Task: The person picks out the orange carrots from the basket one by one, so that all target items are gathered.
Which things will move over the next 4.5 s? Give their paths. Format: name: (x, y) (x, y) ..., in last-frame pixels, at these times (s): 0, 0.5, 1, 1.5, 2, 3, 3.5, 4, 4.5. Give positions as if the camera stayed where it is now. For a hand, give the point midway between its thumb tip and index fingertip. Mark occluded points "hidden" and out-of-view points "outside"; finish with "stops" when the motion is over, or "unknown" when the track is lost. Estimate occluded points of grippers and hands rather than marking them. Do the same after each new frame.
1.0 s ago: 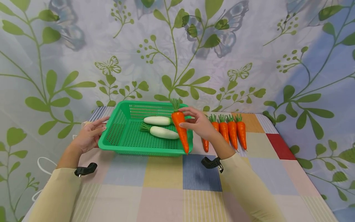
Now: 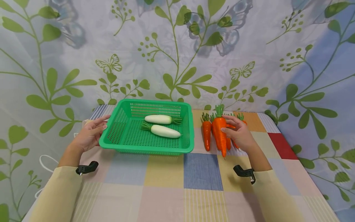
orange carrot: (220, 133) (239, 132) (253, 133) (253, 131) stops
right hand: (225, 122) (244, 122) (258, 124) stops

